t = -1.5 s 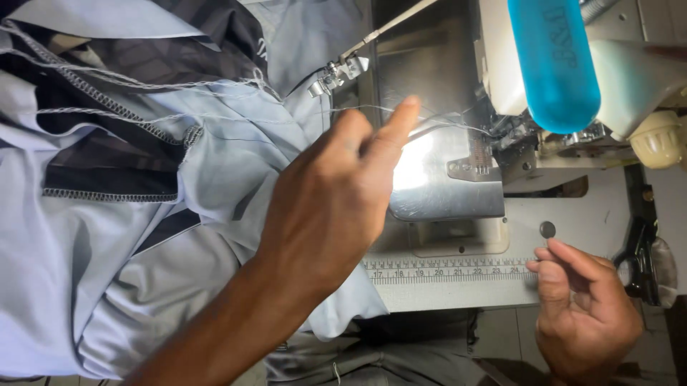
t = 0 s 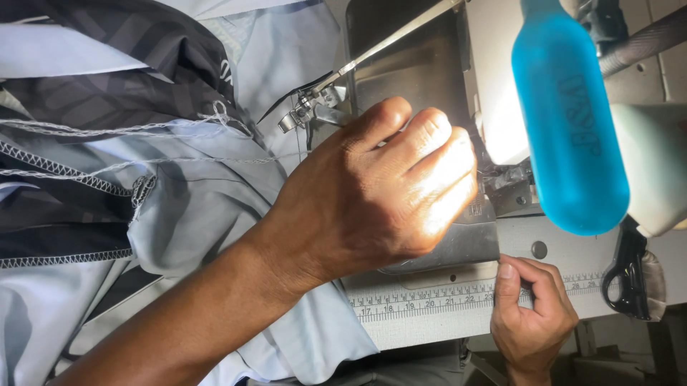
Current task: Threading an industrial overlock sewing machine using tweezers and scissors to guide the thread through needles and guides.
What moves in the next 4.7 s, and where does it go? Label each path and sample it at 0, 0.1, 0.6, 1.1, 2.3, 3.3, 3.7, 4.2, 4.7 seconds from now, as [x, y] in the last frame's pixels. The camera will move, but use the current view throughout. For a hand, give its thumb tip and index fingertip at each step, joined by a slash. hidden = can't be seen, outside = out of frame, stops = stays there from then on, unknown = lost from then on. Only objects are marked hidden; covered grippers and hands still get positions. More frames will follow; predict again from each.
metal tweezers: [395, 137] [394, 139] [379, 130] [379, 113] [219, 113] [364, 226] [361, 199] [309, 200] [339, 238]
white sewing thread: [263, 160] [262, 162] [264, 161] [257, 165] [371, 151] [371, 151] [376, 134] [344, 145] [418, 176]
left hand: [451, 149]/[430, 198] [448, 149]/[429, 198] [446, 132]/[432, 179] [446, 130]/[440, 162] [283, 83]/[294, 106] [426, 244]/[438, 190] [447, 211]/[460, 145] [405, 198]/[387, 144] [395, 242]/[450, 204]
right hand: [508, 266]/[505, 259] [509, 265]/[506, 259] [508, 264]/[504, 260] [508, 266]/[504, 260] [509, 262]/[503, 257] [516, 269]/[509, 263] [516, 267]/[507, 263] [512, 266]/[507, 262] [523, 276]/[514, 275]

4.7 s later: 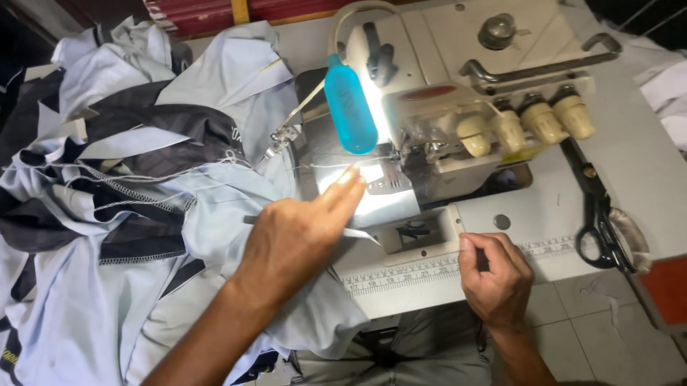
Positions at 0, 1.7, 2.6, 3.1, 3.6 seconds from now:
metal tweezers: [313, 227] [586, 174] stops
metal presser foot with swing arm: [283, 138] [284, 130] [276, 141] [276, 141] [264, 113]
white sewing thread: [333, 165] [325, 142] [322, 153] [319, 162] [325, 160]
left hand: [330, 211]/[358, 179] [279, 142]/[275, 120] [284, 181]/[278, 182] [283, 188]/[289, 188] [262, 129]/[260, 136]

